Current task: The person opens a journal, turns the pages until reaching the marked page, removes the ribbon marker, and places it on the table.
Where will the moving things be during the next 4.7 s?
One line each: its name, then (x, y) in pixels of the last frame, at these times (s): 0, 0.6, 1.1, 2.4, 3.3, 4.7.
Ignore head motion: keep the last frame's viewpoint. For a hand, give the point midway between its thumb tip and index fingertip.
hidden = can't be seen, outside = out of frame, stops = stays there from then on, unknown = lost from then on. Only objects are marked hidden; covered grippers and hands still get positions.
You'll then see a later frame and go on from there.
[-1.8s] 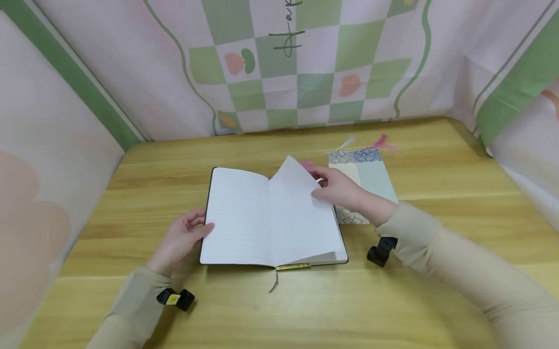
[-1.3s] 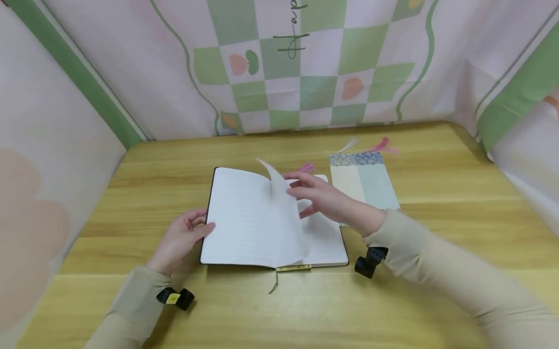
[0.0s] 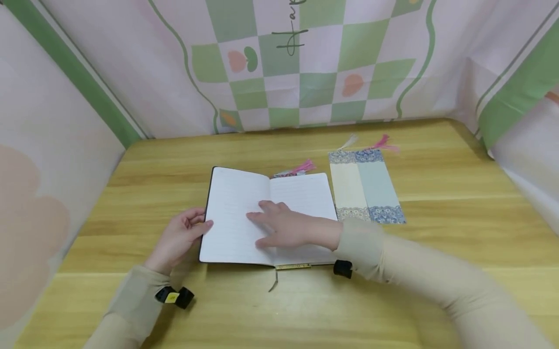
right hand: (265, 226) (312, 192) (313, 189) (328, 187) (277, 206) (271, 220)

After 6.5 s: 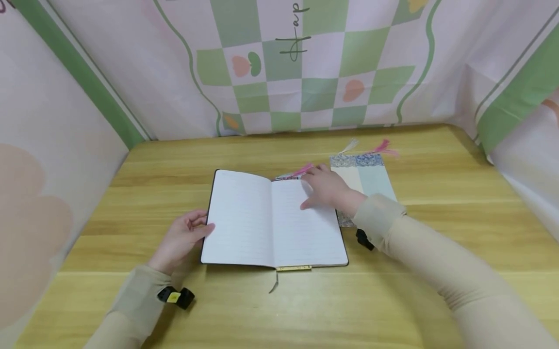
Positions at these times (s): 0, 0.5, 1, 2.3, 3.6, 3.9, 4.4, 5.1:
right hand: (313, 193) (323, 190) (324, 183) (263, 236) (296, 216) (307, 205) (314, 194) (317, 194)

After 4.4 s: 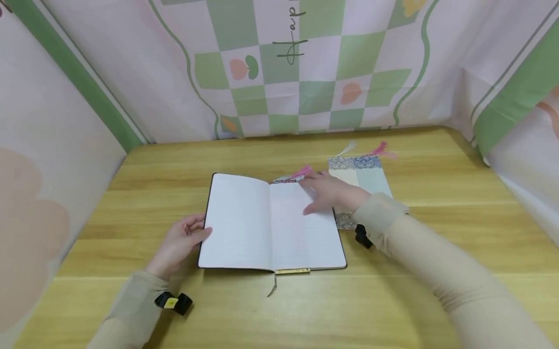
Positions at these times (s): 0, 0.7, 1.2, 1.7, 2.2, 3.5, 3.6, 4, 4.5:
yellow bookmark with blue tassel: (293, 271) (293, 271) (293, 271) (293, 271) (293, 271) (293, 271) (293, 271) (293, 271) (287, 225)
right hand: (312, 196) (315, 196) (319, 198) (326, 196) (305, 191) (263, 236) (271, 222) (313, 188) (314, 194)

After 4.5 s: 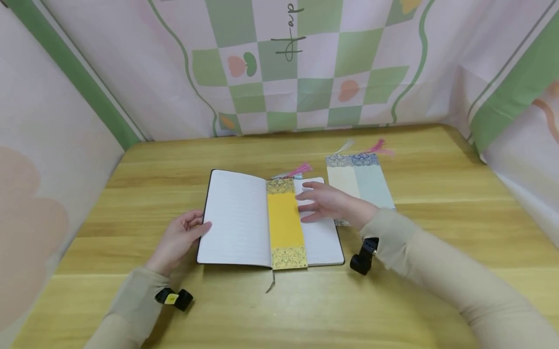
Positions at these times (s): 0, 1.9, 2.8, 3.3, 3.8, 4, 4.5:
yellow bookmark with blue tassel: (286, 221) hidden (414, 185) stops

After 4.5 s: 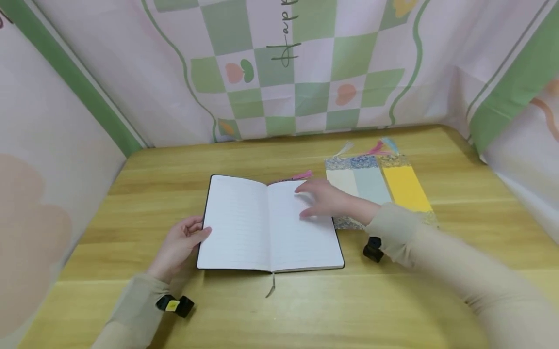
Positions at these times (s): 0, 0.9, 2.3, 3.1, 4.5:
right hand: (310, 204) (306, 196) (307, 197) (317, 200) (261, 246)

